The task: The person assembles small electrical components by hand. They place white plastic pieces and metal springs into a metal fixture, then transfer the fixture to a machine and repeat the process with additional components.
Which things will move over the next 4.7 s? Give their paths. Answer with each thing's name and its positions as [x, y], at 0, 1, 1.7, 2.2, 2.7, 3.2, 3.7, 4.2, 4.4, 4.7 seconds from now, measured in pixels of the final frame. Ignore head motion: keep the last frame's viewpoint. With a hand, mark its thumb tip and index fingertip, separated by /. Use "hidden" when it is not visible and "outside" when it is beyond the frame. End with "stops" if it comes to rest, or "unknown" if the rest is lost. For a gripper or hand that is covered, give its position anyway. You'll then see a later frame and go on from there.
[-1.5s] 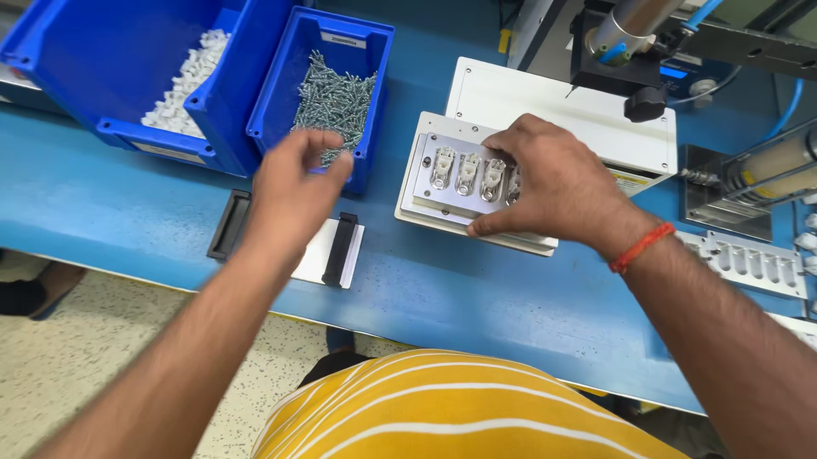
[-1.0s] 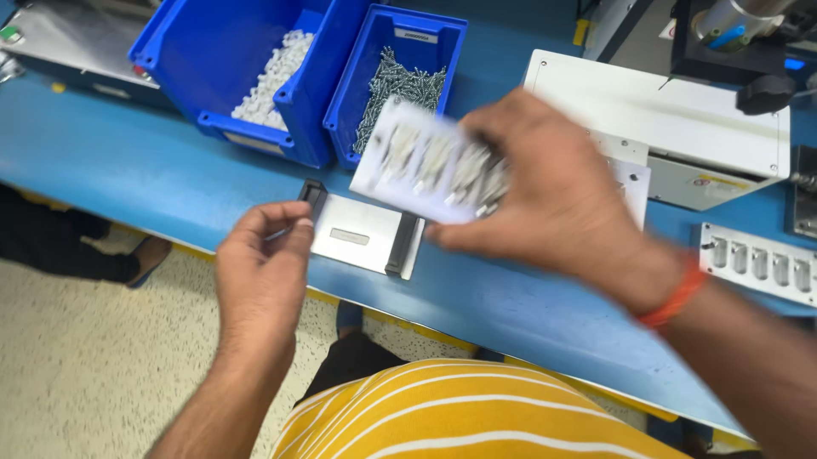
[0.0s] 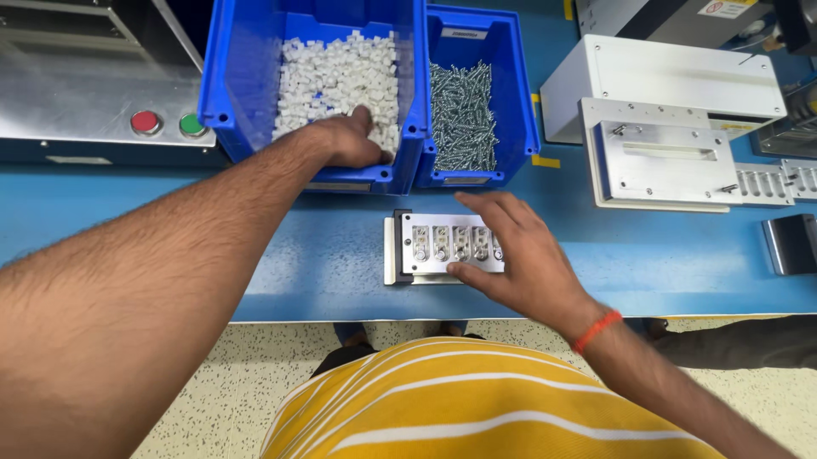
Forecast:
metal fixture plate with five slots: [460, 244] [493, 251] stops
handful of white plastic pieces: hidden [377, 149] [486, 237] [454, 251] [427, 263] [402, 274] [409, 277] [429, 261] [437, 257] [440, 249]
small white plastic piece: hidden hidden [519, 209] [519, 213] [538, 193] [504, 234] [495, 233] hidden hidden hidden
left hand: [390, 158]/[365, 122] [376, 125]/[399, 121] [503, 206]/[518, 208] [508, 211]/[520, 216] [476, 200]/[488, 193] [426, 245]/[428, 232] [429, 246]/[436, 235] [448, 231]/[452, 217] [461, 227]/[466, 211] [461, 215]/[471, 209]
right hand: [452, 271]/[461, 198] [530, 213]/[524, 187] [533, 224]/[523, 195] [525, 228]/[528, 207] [539, 200]/[538, 178] [510, 237]/[509, 230] [503, 236]/[507, 229] [499, 228]/[496, 220] [490, 229]/[480, 204] [490, 220]/[485, 206]

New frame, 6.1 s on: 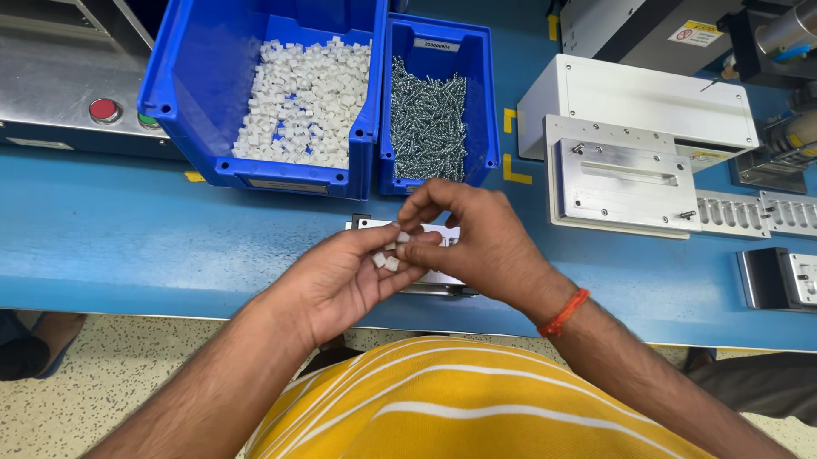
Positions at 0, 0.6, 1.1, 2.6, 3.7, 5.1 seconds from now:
handful of white plastic pieces: [388, 258] [354, 272] [342, 275] [338, 270] [341, 267] hidden
left hand: [396, 226]/[416, 229] [364, 219]/[380, 237] [353, 239]/[372, 239] [357, 240]/[368, 231] [360, 231]/[368, 228] [369, 262]/[358, 233]
right hand: [402, 252]/[406, 220] [438, 231]/[434, 225] [426, 241]/[428, 232] [412, 233]/[411, 226] [374, 238]/[366, 220] [387, 237]/[388, 229]

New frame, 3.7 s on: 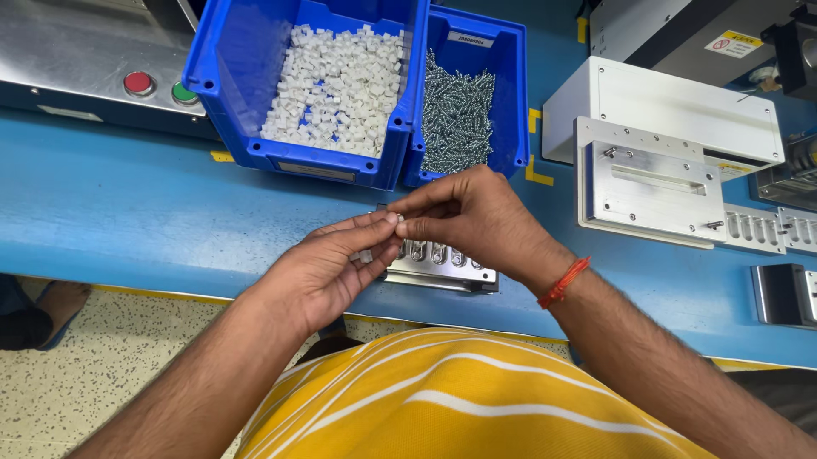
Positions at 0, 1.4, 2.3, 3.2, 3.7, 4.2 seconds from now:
bunch of assembled white components: hidden hidden hidden [386, 210] [17, 204] hidden
left hand: [386, 221]/[392, 219] [390, 254]/[380, 224] [412, 202]/[407, 211] [374, 180]/[408, 175] outside/[39, 209] outside/[11, 189]
right hand: [402, 230]/[394, 211] [409, 230]/[410, 222] [458, 259]/[462, 232] [389, 226]/[379, 185] [418, 256]/[419, 228] [432, 278]/[442, 210]

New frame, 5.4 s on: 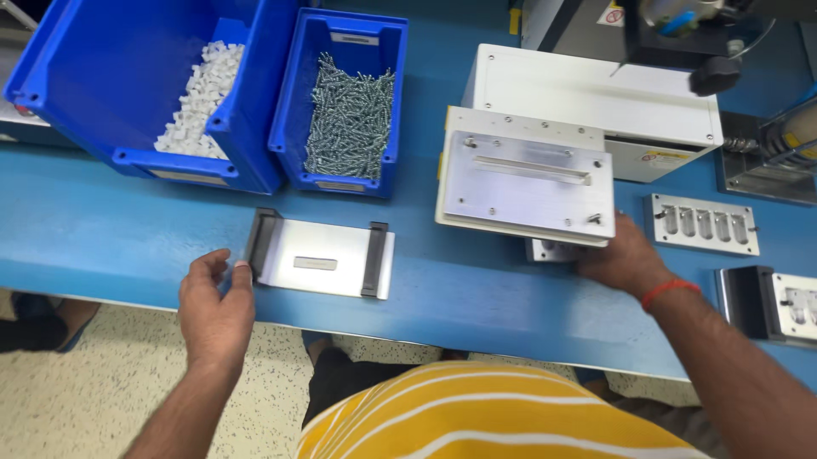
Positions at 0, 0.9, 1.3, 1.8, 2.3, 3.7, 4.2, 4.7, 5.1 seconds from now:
metal fixture plate with five slots: [568, 247] [753, 230] [740, 232] stops
metal fixture plate with five slots: [798, 307] [798, 307] [806, 306] [726, 222] [549, 173] [567, 179] stops
handful of metal springs: hidden hidden hidden hidden hidden hidden [360, 138] [356, 117] [354, 114]
left hand: [245, 266]/[229, 255] [316, 314]/[302, 291] [344, 304]/[338, 284] [401, 288]/[388, 244] [474, 289]/[477, 183] [353, 164]/[351, 144] [371, 151]/[372, 135] [350, 104]/[366, 98] [345, 100]/[358, 93]
right hand: [577, 263]/[574, 222] [709, 259]/[721, 192] [758, 347]/[766, 283] [687, 281]/[694, 185] [536, 226]/[540, 132] [563, 308]/[588, 263] [551, 347]/[579, 288] stops

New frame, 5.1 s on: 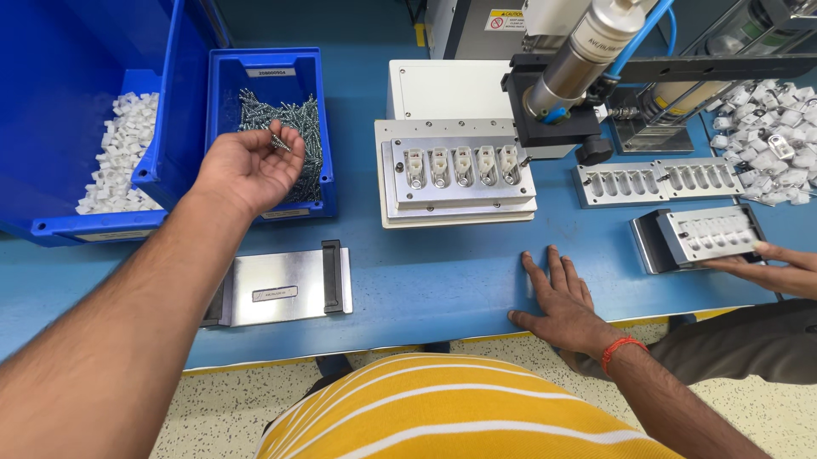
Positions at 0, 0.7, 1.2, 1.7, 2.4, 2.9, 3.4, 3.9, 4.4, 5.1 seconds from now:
handful of metal springs: [280, 143] [386, 196] [390, 181] [404, 185] [414, 182] [450, 173] [440, 200] [483, 189] [512, 189] [450, 186]
small metal spring: hidden hidden [414, 201] [435, 211] [597, 139] [621, 120] hidden hidden hidden hidden
left hand: [268, 131]/[279, 122] [384, 191]/[404, 182] [410, 185]/[437, 180] [424, 185]/[440, 178] [421, 172]/[444, 173] [464, 166]/[474, 175] [456, 203]/[457, 210] [500, 198]/[493, 194] [534, 197]/[529, 192] [467, 197]/[469, 178]
right hand: [513, 317]/[525, 258] [430, 220]/[424, 161] [425, 231]/[413, 175] [455, 215]/[454, 193] [627, 138]/[628, 127] [647, 122]/[651, 111] [587, 151]/[579, 132] [612, 121]/[612, 107] [567, 194]/[559, 172] [616, 124]/[616, 115]

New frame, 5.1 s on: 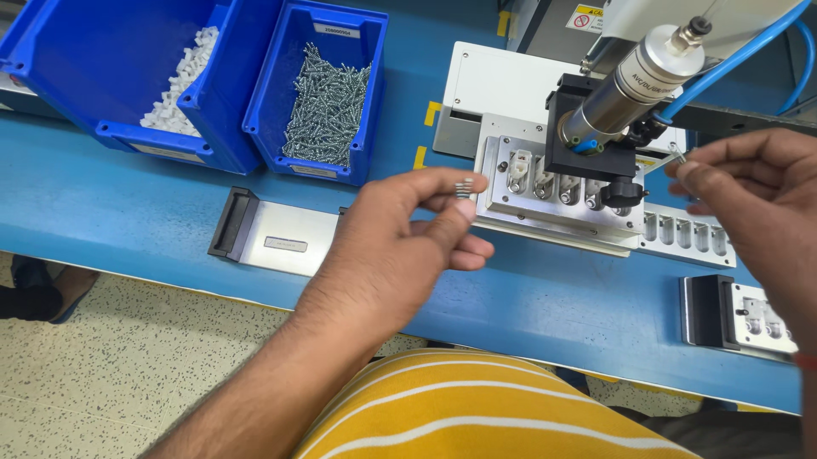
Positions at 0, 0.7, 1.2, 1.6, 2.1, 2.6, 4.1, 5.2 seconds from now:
handful of metal springs: [463, 189] [542, 213] [548, 222] [643, 212] [522, 197] [520, 213] hidden hidden
left hand: [476, 205]/[489, 186] [545, 234]/[542, 212] [556, 242]/[544, 233] [641, 224]/[636, 219] [531, 214]/[539, 204] [515, 228]/[533, 221] [348, 168]/[372, 162] [348, 174]/[365, 169]
right hand: [683, 168]/[687, 158] [650, 170]/[664, 157] [691, 167]/[690, 155] [679, 221]/[672, 209] [641, 185]/[644, 158] [698, 169]/[705, 164] [483, 158]/[496, 140] [461, 152]/[468, 140]

